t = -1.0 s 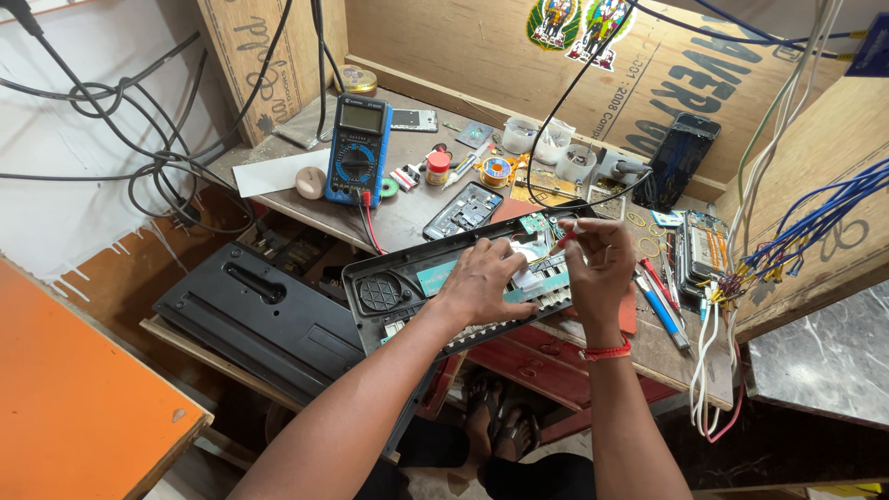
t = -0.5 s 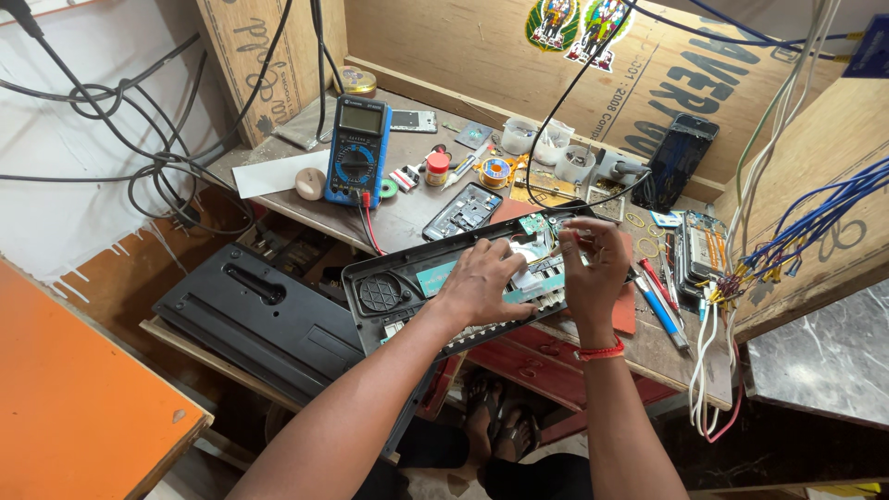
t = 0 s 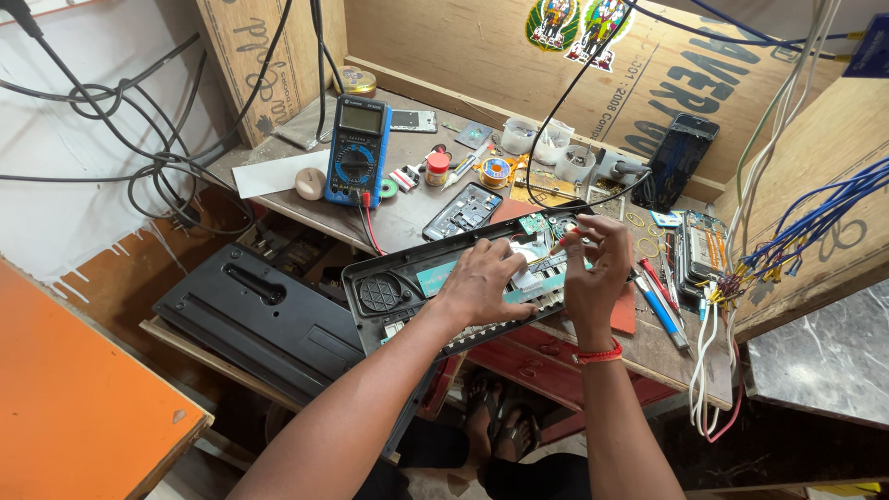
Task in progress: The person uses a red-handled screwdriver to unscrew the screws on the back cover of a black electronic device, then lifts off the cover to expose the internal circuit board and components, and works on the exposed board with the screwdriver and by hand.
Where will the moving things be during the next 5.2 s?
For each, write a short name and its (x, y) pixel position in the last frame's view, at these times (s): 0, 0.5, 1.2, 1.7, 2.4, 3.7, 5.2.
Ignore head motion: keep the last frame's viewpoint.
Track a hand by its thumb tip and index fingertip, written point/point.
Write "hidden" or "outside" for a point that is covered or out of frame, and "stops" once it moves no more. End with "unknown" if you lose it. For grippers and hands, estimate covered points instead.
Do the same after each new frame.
red-handled screwdriver: (563, 243) (565, 243) (568, 242) (569, 241) (546, 258) (619, 246) (539, 248)
left hand: (528, 314)/(516, 274) (529, 313)/(517, 274) (529, 314)/(517, 275) (530, 314)/(517, 275) (528, 311)/(517, 270) (411, 291)/(368, 252) (427, 342)/(391, 300)
right hand: (567, 234)/(580, 222) (564, 235)/(588, 228) (567, 242)/(592, 230) (564, 238)/(589, 225) (539, 261)/(546, 260) (613, 252)/(630, 233) (529, 252)/(550, 243)

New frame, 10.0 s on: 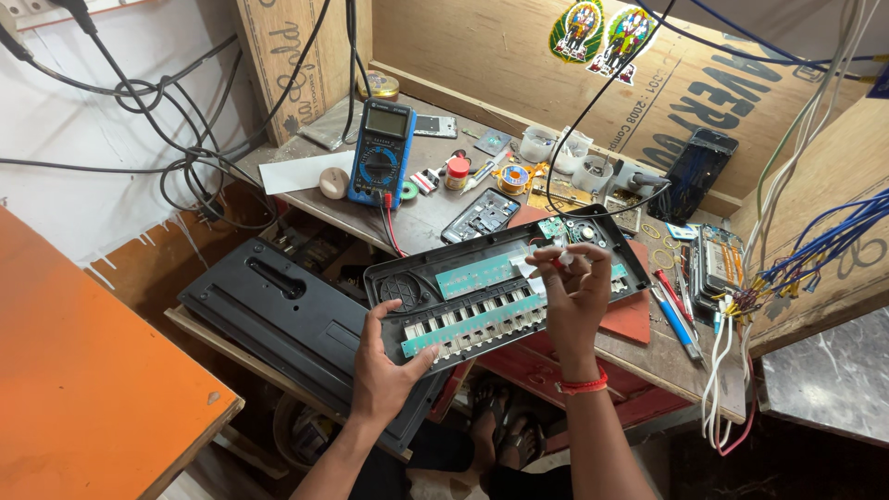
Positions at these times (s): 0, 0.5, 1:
red-handled screwdriver: (554, 262) (534, 280) (541, 280)
right hand: (543, 264)/(567, 251) (514, 282)/(524, 280) (531, 277)/(533, 272)

